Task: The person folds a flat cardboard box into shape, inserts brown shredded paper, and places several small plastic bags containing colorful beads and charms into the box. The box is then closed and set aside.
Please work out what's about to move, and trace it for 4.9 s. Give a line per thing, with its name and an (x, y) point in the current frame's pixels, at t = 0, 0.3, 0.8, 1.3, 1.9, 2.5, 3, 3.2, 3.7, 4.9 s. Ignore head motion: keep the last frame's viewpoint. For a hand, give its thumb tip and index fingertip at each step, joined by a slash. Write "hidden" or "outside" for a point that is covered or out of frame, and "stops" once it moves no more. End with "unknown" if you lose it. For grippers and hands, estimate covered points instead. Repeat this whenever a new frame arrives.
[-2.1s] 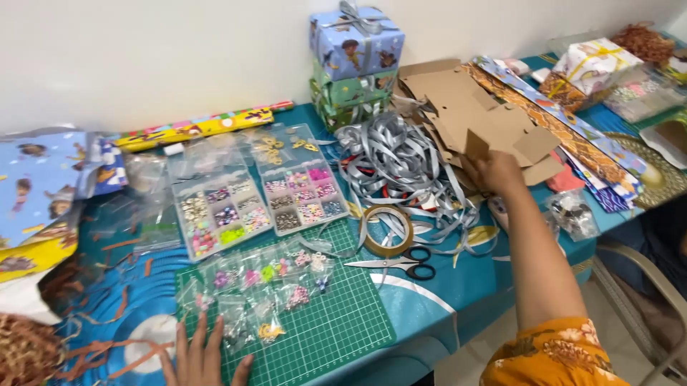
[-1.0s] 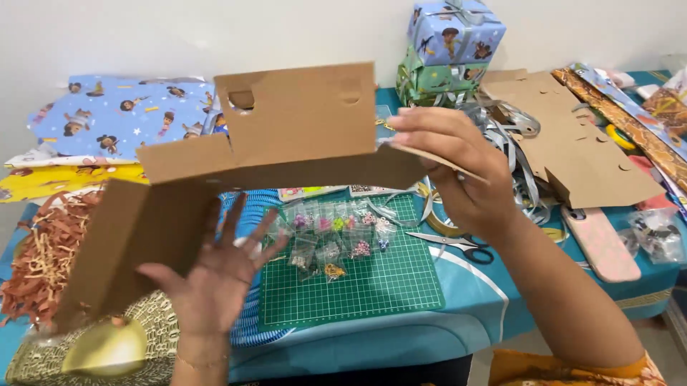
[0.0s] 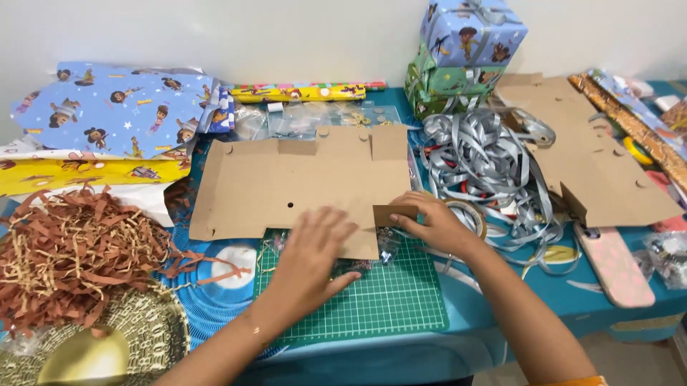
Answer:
brown cardboard folding box: (303, 184) (300, 176) (288, 171) stops
left hand: (356, 271)/(351, 225) (353, 218)/(353, 212) (354, 208)/(350, 211) (359, 214)/(352, 226) (360, 213)/(358, 217) (364, 216)/(361, 221) (365, 214)/(359, 219) (364, 214)/(359, 218) (363, 213)/(359, 219) (358, 212)/(361, 203)
right hand: (397, 216)/(388, 211) (386, 199)/(384, 193) (374, 202)/(359, 196) (368, 206)/(360, 203) (369, 205)/(360, 202) (369, 205)/(362, 206) (370, 205)/(362, 202) (372, 203)/(364, 194) (369, 207)/(361, 200) (361, 206)/(363, 207)

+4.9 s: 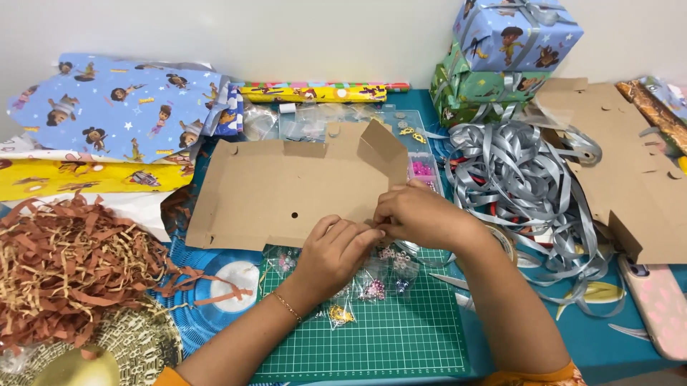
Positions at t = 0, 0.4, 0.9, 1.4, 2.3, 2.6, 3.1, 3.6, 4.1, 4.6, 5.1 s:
brown cardboard folding box: (303, 188) (305, 194) (297, 191) (309, 188) (309, 182) (307, 182) (309, 178) (320, 181) (325, 187) (328, 187) (339, 189)
left hand: (377, 241)/(380, 232) (345, 234)/(337, 192) (270, 240)/(270, 235) (305, 218)/(308, 213) (317, 209)/(323, 195) (317, 216)/(322, 209) (328, 239)/(328, 201) (337, 232)/(345, 213) (349, 245)/(358, 229) (343, 238)/(349, 226) (335, 239)/(340, 235)
right hand: (380, 230)/(382, 230) (371, 253)/(375, 245) (333, 234)/(326, 229) (324, 225)/(327, 226) (327, 222)/(337, 224) (325, 221)/(333, 224) (333, 213)/(341, 216) (352, 215)/(344, 211) (361, 234)/(355, 232) (360, 238)/(365, 243) (429, 140)/(418, 120)

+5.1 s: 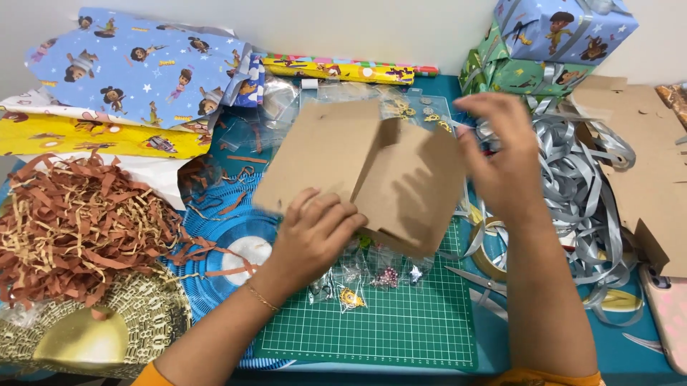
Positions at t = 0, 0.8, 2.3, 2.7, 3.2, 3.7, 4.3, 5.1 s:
brown cardboard folding box: (363, 172) (376, 190) (377, 159) (366, 144) (363, 144) (364, 144) (367, 146) (380, 138)
left hand: (355, 223)/(360, 219) (315, 178)/(316, 181) (346, 204)/(343, 202) (333, 196)/(329, 199) (329, 198)/(326, 204) (349, 228)/(329, 205) (342, 206)/(329, 205) (395, 174)/(393, 175)
right hand: (465, 128)/(457, 105) (428, 182)/(415, 173) (394, 267)/(387, 222) (346, 210)/(346, 213) (339, 213)/(344, 217) (344, 206)/(345, 192) (371, 182)/(371, 177) (403, 191)/(405, 190)

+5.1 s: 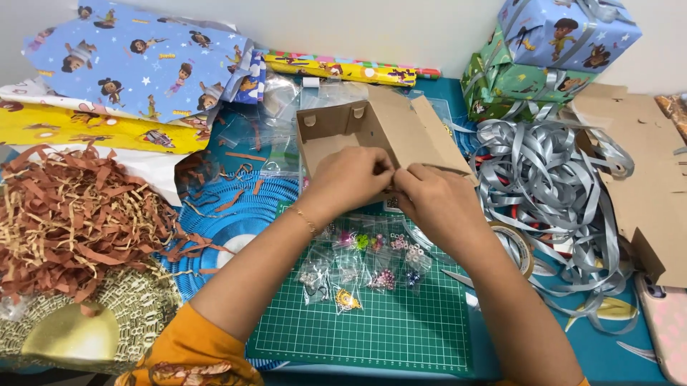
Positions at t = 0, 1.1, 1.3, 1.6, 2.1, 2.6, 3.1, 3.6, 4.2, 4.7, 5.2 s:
brown cardboard folding box: (378, 137) (366, 139) (365, 137) (362, 131) (369, 134) (372, 139) (389, 168) (400, 154) (423, 161) (421, 168) (418, 169)
left hand: (392, 174)/(389, 176) (366, 165)/(366, 178) (364, 169)/(367, 177) (372, 194)/(371, 168) (368, 187)/(373, 180) (370, 148)/(357, 120) (290, 85)/(321, 86) (364, 128)/(366, 76) (408, 165)/(404, 153) (407, 156)/(402, 149) (400, 163)/(405, 150)
right hand: (399, 192)/(401, 190) (375, 182)/(385, 190) (376, 181)/(385, 186) (388, 170)/(383, 162) (402, 179)/(395, 176) (388, 174)/(393, 167) (454, 148)/(440, 141) (450, 146)/(444, 144) (438, 151)/(433, 147) (423, 158)/(425, 156) (419, 159)/(425, 155)

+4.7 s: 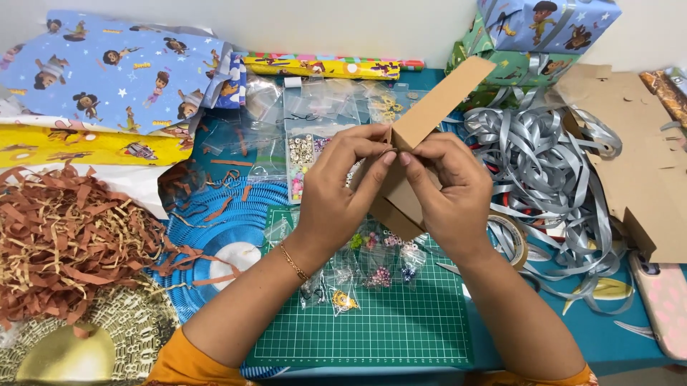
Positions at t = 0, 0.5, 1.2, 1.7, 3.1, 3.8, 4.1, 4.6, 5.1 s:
left hand: (389, 155)/(384, 148) (384, 163)/(387, 149) (380, 160)/(386, 151) (370, 156)/(379, 150) (388, 157)/(383, 157) (409, 174)/(393, 154) (398, 170)/(393, 144) (383, 156)/(379, 130) (333, 124)/(338, 97)
right hand: (407, 155)/(409, 153) (404, 157)/(410, 152) (412, 154)/(406, 159) (405, 159)/(400, 161) (394, 168)/(395, 149) (406, 169)/(401, 148) (403, 164)/(398, 148) (408, 149)/(403, 154) (485, 103)/(507, 77)

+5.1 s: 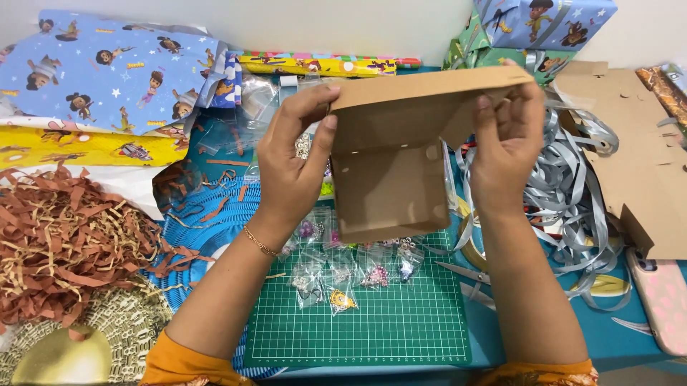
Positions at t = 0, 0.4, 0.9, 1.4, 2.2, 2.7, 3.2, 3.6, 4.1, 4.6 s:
brown cardboard folding box: (395, 152) (390, 157) (379, 148) (343, 139) (344, 138) (342, 141) (343, 141) (345, 139) (338, 148) (359, 143)
left hand: (330, 120)/(335, 93) (318, 114)/(318, 82) (310, 108)/(304, 99) (402, 164)/(381, 152) (373, 152)/(365, 157) (381, 154)/(373, 160) (384, 154)/(376, 158) (379, 150)/(385, 156) (384, 145)/(379, 151) (366, 146)/(370, 142)
right hand: (482, 99)/(504, 72) (491, 105)/(505, 85) (493, 108)/(501, 87) (411, 141)/(398, 128) (416, 136)/(411, 133) (394, 150)/(398, 148) (407, 142)/(407, 143) (407, 140)/(406, 138) (394, 150)/(390, 140) (423, 131)/(428, 134)

